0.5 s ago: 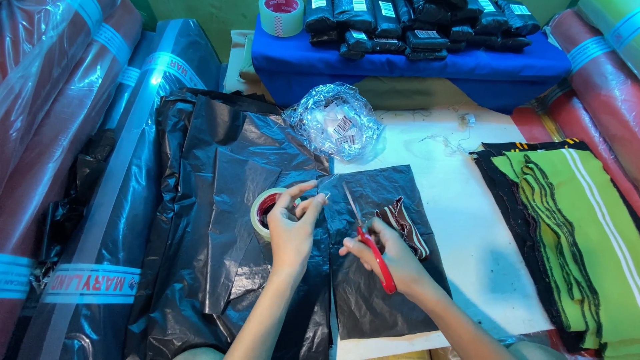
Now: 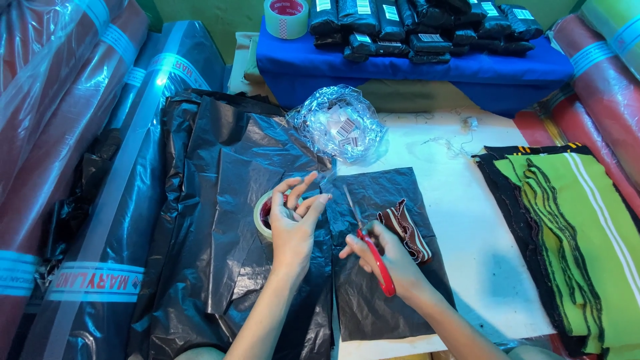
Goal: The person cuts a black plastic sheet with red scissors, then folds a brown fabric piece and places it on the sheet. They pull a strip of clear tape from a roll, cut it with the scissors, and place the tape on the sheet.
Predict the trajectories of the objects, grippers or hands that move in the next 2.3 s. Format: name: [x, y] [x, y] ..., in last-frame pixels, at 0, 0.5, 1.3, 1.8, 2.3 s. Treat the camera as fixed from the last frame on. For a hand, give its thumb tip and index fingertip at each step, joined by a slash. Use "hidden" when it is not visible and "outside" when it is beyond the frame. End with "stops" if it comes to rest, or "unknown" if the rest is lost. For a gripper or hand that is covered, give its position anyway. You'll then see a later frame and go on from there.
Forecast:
red-handled scissors: [367, 243] [408, 213] [389, 234] [363, 247] [365, 248]
strip of clear tape: [325, 181] [366, 221] [329, 196] stops
left hand: [322, 202]/[300, 182] [368, 237]/[358, 208] [326, 201]/[329, 197] [328, 207]/[323, 195] [333, 210]/[328, 196]
right hand: [352, 236]/[352, 240] [377, 216]/[393, 206] [370, 221]/[371, 228] [347, 247]/[363, 254] [347, 244]/[364, 256]

